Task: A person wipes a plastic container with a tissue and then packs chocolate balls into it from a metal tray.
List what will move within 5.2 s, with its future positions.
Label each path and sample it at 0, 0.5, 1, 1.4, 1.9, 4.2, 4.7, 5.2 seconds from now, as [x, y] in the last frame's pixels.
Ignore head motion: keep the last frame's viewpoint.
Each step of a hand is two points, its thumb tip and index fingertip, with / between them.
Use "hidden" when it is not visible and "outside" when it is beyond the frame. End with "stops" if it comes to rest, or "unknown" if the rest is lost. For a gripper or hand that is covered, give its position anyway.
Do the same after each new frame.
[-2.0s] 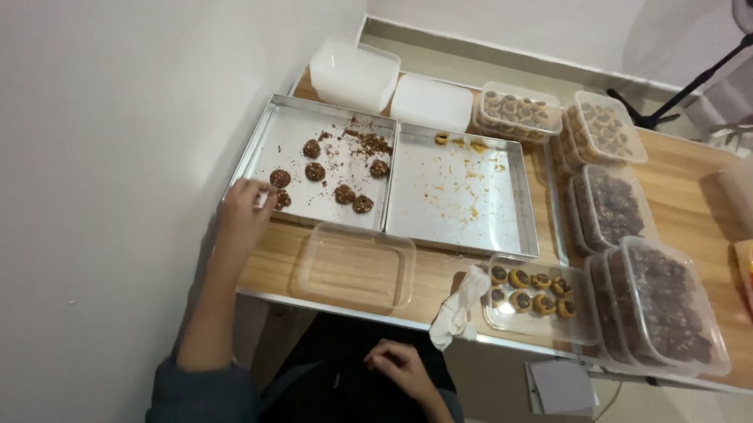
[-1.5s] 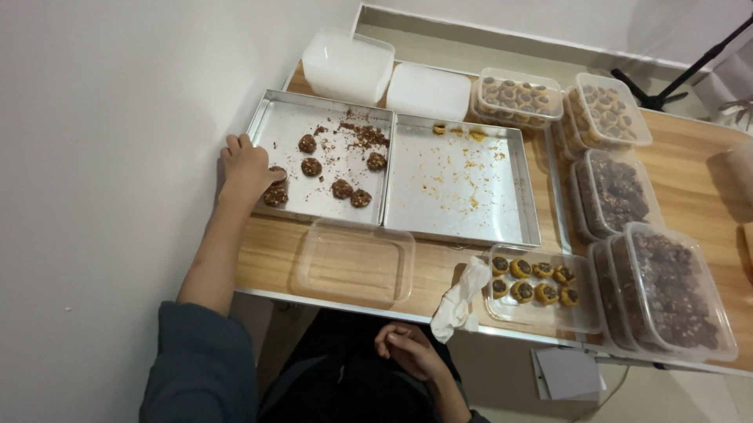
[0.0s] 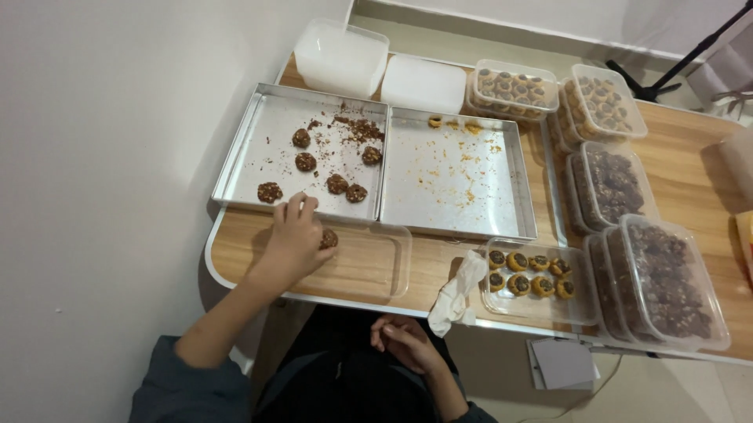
chocolate ball: [327, 239] [329, 238] [326, 237] [326, 237] [374, 254] [391, 266] stops
clear plastic container: [351, 260] [351, 260] [351, 260] [351, 256] [402, 268] [421, 285] stops
white tissue: [458, 291] [458, 291] [458, 291] [464, 283] [378, 344] hidden hidden [332, 338]
clear plastic lid: [424, 85] [424, 85] [424, 85] [424, 85] [424, 85] [427, 81] [437, 46] [430, 31]
left hand: [340, 254]/[309, 249] [333, 247]/[318, 240] [323, 237]/[303, 222] [307, 234]/[300, 234] [355, 266]/[358, 248] [406, 78]/[406, 79] [403, 66]/[409, 66] [386, 64]/[385, 64]
right hand: [384, 328]/[373, 329] [386, 328]/[374, 327] [428, 351]/[429, 338] [440, 305]/[463, 304] [382, 389]/[393, 375] unknown

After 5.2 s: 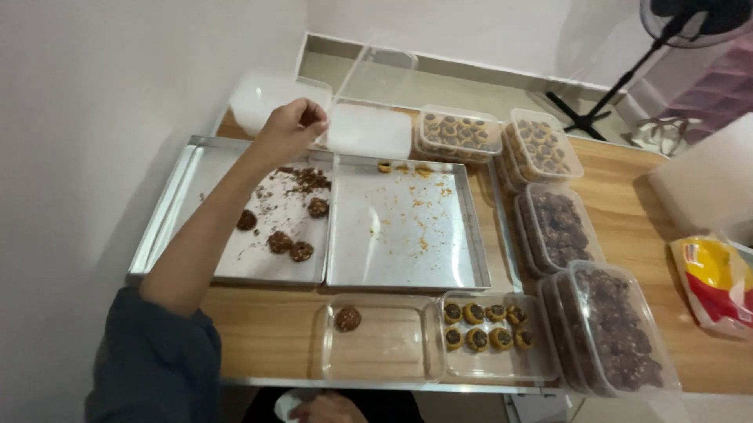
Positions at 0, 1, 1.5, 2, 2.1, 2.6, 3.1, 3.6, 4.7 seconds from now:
white tissue: [288, 407] [204, 410] [200, 339] [167, 387] [161, 409] [184, 374] [188, 385] outside [186, 419]
clear plastic lid: [368, 89] outside outside [178, 418] [185, 403] [192, 409] [150, 417] [149, 402] outside
left hand: [324, 125]/[323, 124] outside outside/[160, 371] outside/[160, 364] [215, 419]/[164, 362] outside/[170, 369] outside/[125, 382] outside/[119, 374] outside/[94, 396]
right hand: [303, 421]/[293, 419] [244, 391]/[219, 375] [189, 362]/[197, 331] outside/[130, 393] outside [178, 387]/[148, 375] [196, 417]/[175, 390] outside [218, 416]/[179, 414]

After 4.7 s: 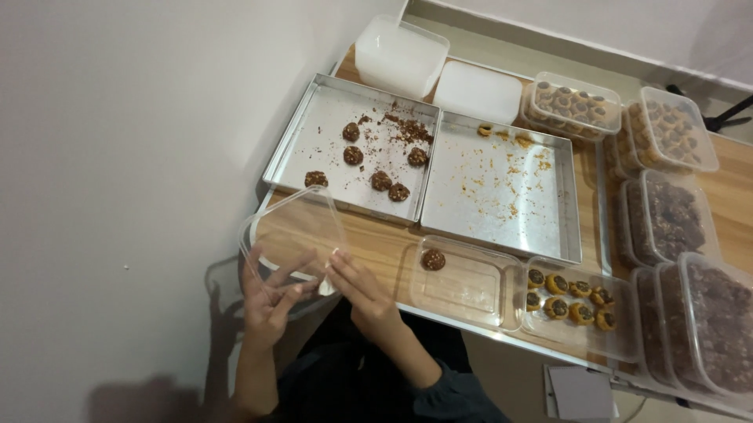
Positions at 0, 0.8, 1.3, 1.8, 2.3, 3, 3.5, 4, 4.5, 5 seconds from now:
white tissue: [331, 277] [337, 267] [340, 251] [357, 242] [331, 277] [323, 256] [323, 281] [327, 278] [354, 271] [350, 274]
clear plastic lid: [294, 246] [320, 260] [336, 264] [332, 265] [325, 256] [340, 269] [307, 241] [287, 238] [290, 238] [294, 240]
left hand: [296, 287]/[262, 247] [318, 298]/[285, 254] [329, 305]/[304, 254] [323, 303]/[298, 253] [317, 299]/[286, 247] [317, 311]/[305, 267] [308, 291]/[268, 250] [297, 281]/[242, 251] [306, 279]/[250, 251] [310, 274]/[248, 250]
right hand: [352, 283]/[328, 271] [352, 288]/[340, 265] [330, 275]/[327, 251] [363, 245]/[358, 228] [317, 295]/[314, 279] [306, 273]/[304, 256] [324, 306]/[310, 279] [334, 309]/[319, 281] [356, 290]/[340, 268] [356, 288]/[337, 271]

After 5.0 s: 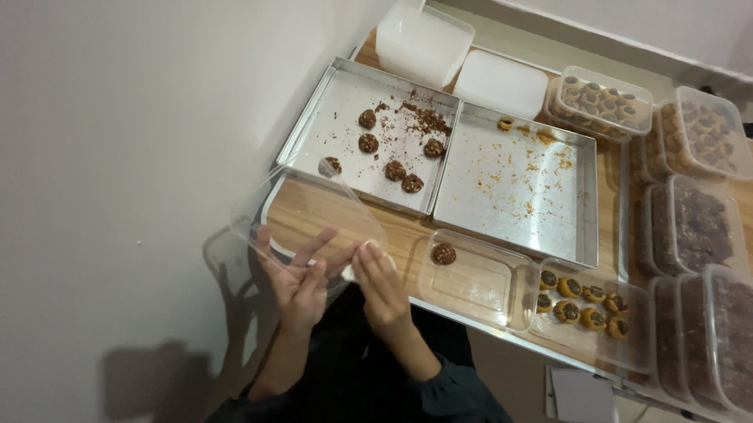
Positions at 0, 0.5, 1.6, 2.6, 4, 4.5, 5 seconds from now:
white tissue: [364, 263] [359, 275] [347, 290] [359, 281] [371, 284] [367, 287] [363, 274]
clear plastic lid: [308, 226] [308, 222] [313, 221] [302, 226] [299, 228] [294, 236] [289, 239]
left hand: [323, 261]/[262, 232] [316, 263]/[271, 228] [317, 262]/[275, 223] [310, 264]/[267, 231] [306, 270]/[262, 231] [306, 274]/[243, 237] [305, 281]/[253, 249]
right hand: [369, 278]/[350, 260] [363, 301]/[347, 274] [343, 307]/[334, 291] [354, 298]/[343, 279] [403, 271]/[381, 262] [377, 277]/[388, 271] [383, 276]/[381, 284]

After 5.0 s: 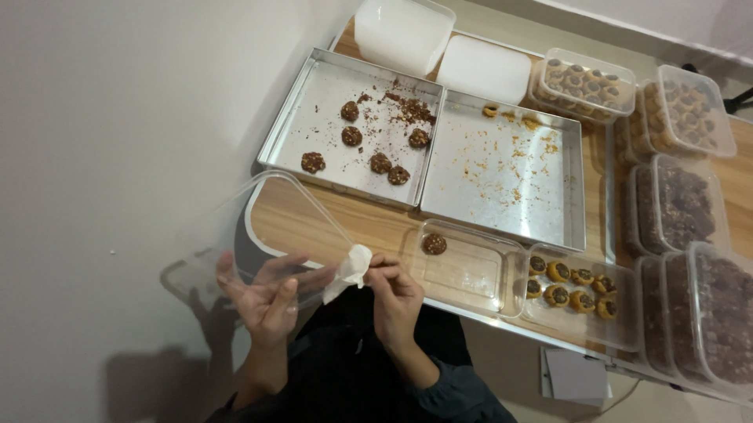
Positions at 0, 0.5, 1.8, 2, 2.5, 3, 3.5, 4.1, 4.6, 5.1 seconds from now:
white tissue: [349, 271] [339, 295] [354, 287] [349, 290] [345, 300] [351, 282] [351, 267] [342, 268] [353, 273] [366, 270]
clear plastic lid: [271, 241] [278, 254] [289, 247] [285, 251] [291, 253] [299, 260] [269, 247] [272, 242] [290, 249] [285, 251]
left hand: [290, 282]/[233, 254] [294, 291]/[237, 268] [297, 294]/[260, 260] [292, 297]/[252, 266] [294, 294]/[255, 265] [295, 298]/[273, 259] [269, 284]/[219, 255] [294, 274]/[236, 262] [309, 283]/[265, 273] [300, 292]/[258, 264]
right hand: [370, 272]/[368, 281] [357, 279]/[359, 269] [369, 272]/[368, 262] [365, 276]/[362, 268] [361, 282]/[360, 276] [364, 269]/[362, 268] [379, 258]/[379, 250] [356, 275]/[365, 266] [356, 275]/[380, 252] [365, 270]/[371, 254]

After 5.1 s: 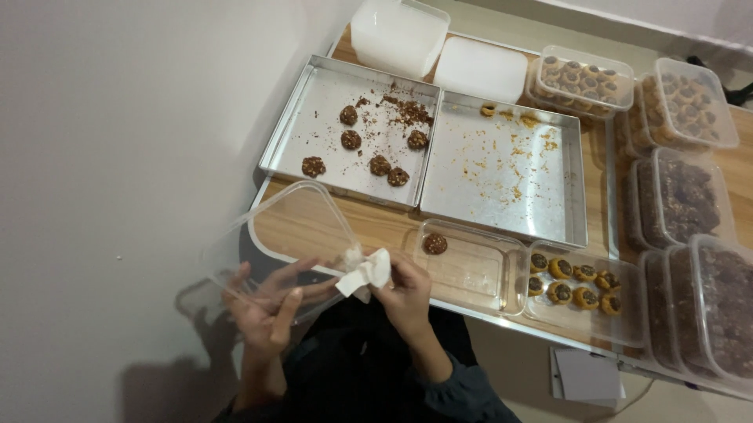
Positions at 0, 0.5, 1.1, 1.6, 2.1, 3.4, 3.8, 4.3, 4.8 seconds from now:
white tissue: [365, 271] [371, 263] [375, 273] [386, 265] [392, 256] [358, 274] [377, 264] [356, 281] [365, 265]
clear plastic lid: [284, 254] [320, 273] [332, 290] [322, 291] [318, 266] [296, 251] [296, 263] [281, 260] [322, 245]
left hand: [298, 294]/[256, 267] [309, 312]/[296, 270] [311, 323]/[307, 271] [291, 313]/[296, 255] [301, 295]/[300, 281] [307, 275]/[302, 261] [306, 297]/[308, 283] [278, 290]/[272, 271] [293, 273]/[282, 245]
right hand: [364, 271]/[369, 255] [372, 264]/[380, 244] [381, 269]/[383, 249] [389, 267]/[392, 250] [397, 255]/[405, 238] [361, 270]/[370, 252] [383, 257]/[391, 235] [355, 284]/[359, 256] [369, 272]/[372, 243]

